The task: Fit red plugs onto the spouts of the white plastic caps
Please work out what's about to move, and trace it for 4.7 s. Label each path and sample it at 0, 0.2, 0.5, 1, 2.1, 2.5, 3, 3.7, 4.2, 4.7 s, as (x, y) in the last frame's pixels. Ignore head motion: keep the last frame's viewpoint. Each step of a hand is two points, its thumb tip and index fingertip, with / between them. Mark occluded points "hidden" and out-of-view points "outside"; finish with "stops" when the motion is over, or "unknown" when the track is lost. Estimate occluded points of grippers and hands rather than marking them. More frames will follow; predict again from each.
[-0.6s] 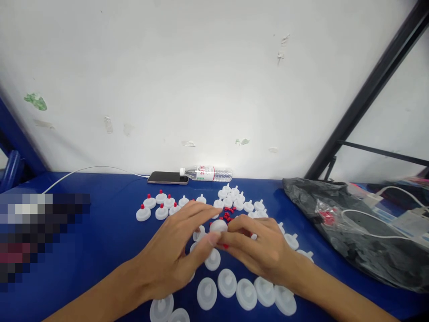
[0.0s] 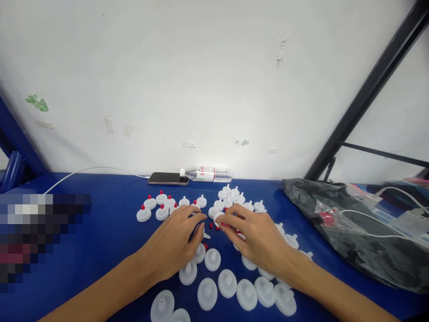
white plastic spout cap: (200, 234) (200, 234) (200, 234) (200, 237) (200, 224) (200, 226) (201, 228) (201, 230) (202, 217) (209, 221)
left hand: (202, 224)/(210, 222) (203, 224)/(210, 226) (202, 221)/(210, 222) (208, 231)/(210, 233) (202, 212)/(207, 224) (203, 214)/(207, 225) (203, 216)/(208, 226) (205, 217)/(208, 228) (205, 212)/(207, 215) (216, 227)/(216, 218)
right hand: (226, 225)/(217, 223) (227, 222)/(218, 219) (228, 216)/(220, 215) (224, 233)/(221, 235) (216, 240)/(212, 234) (217, 244)/(207, 228) (217, 248)/(208, 235) (218, 245)/(215, 248) (223, 229)/(211, 225) (229, 220)/(223, 220)

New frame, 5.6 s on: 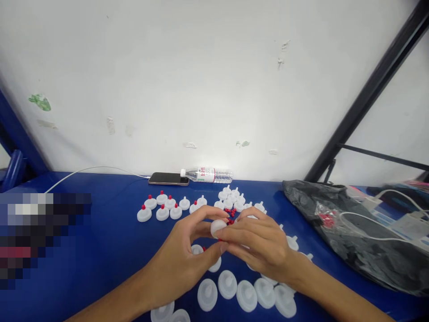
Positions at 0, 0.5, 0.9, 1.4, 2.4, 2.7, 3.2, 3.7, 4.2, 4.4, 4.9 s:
white plastic spout cap: (219, 229) (217, 234) (212, 235) (212, 234) (215, 228) (216, 228) (216, 229) (215, 229) (216, 231) (216, 230) (217, 227)
left hand: (233, 246)/(229, 221) (230, 253)/(229, 228) (222, 254)/(222, 248) (219, 255)/(221, 248) (220, 234)/(228, 219) (220, 235)/(228, 220) (220, 235)/(227, 220) (218, 234)/(225, 219) (217, 233)/(226, 222) (216, 232)/(224, 221) (214, 238)/(217, 212)
right hand: (225, 244)/(219, 235) (228, 242)/(219, 242) (229, 240)/(214, 247) (229, 240)/(214, 248) (231, 229)/(225, 225) (229, 229)/(226, 226) (230, 230)/(227, 228) (228, 231)/(227, 231) (228, 231)/(228, 230) (227, 231)/(227, 229) (229, 224)/(235, 232)

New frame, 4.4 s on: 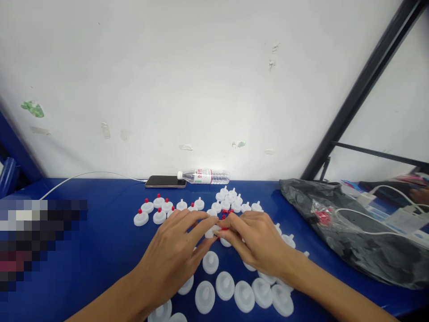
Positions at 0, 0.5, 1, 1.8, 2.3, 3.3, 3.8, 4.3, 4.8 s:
small red plug: (223, 230) hidden hidden hidden hidden (210, 230) stops
left hand: (212, 234)/(220, 222) (211, 239)/(213, 213) (198, 255)/(210, 250) (194, 239)/(205, 242) (190, 220)/(193, 223) (184, 221)/(192, 223) (185, 222)/(191, 225) (186, 224)/(191, 224) (185, 225)/(193, 221)
right hand: (223, 232)/(223, 231) (225, 225)/(231, 233) (225, 221)/(237, 237) (224, 223)/(233, 236) (224, 225)/(216, 222) (217, 236)/(207, 228) (221, 232)/(215, 225) (224, 231)/(217, 230) (227, 229)/(218, 232)

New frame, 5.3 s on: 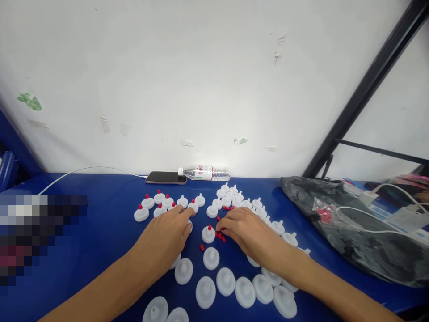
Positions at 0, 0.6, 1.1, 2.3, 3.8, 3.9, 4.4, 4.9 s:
left hand: (187, 220)/(194, 217) (188, 222)/(193, 220) (188, 221)/(192, 220) (188, 223)/(193, 222) stops

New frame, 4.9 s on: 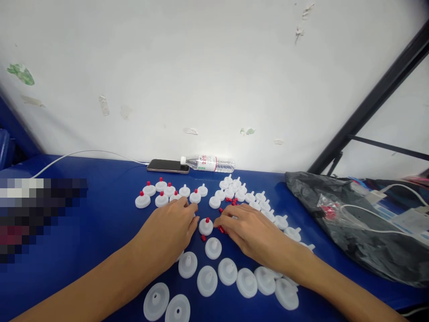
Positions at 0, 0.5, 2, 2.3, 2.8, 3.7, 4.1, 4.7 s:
left hand: (193, 214)/(195, 215) (194, 215)/(196, 215) (197, 217)/(196, 217) (197, 217)/(197, 218) (196, 216)/(196, 218) (195, 215)/(198, 220) (194, 213)/(192, 222) (203, 211)/(191, 218)
right hand: (228, 226)/(215, 228) (228, 227)/(215, 228) (223, 231)/(215, 230) (224, 230)/(215, 230) (235, 225)/(214, 228) (228, 219)/(217, 218) (225, 221)/(219, 222) (226, 214)/(223, 211)

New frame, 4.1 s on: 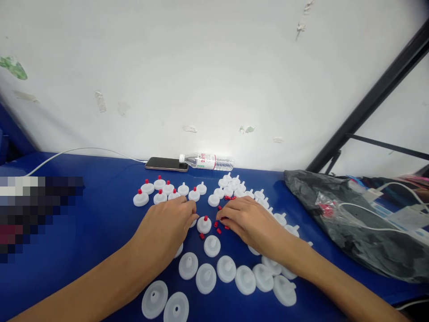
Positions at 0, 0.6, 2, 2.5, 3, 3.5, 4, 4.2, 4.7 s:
white plastic spout cap: hidden (234, 216) (223, 210) (216, 211) (216, 212) (216, 217) (217, 222) (217, 224) (218, 227)
left hand: (193, 212)/(191, 220) (202, 209)/(190, 216) (214, 214)/(212, 192) (215, 219)/(218, 203) (214, 221)/(222, 201) (216, 226)/(222, 206) (220, 232)/(221, 215) (221, 234)/(219, 219) (222, 237)/(214, 227)
right hand: (224, 219)/(217, 220) (225, 212)/(222, 210) (229, 210)/(222, 207) (228, 218)/(219, 212) (225, 219)/(232, 224) (227, 219)/(234, 228) (228, 218)/(233, 229) stops

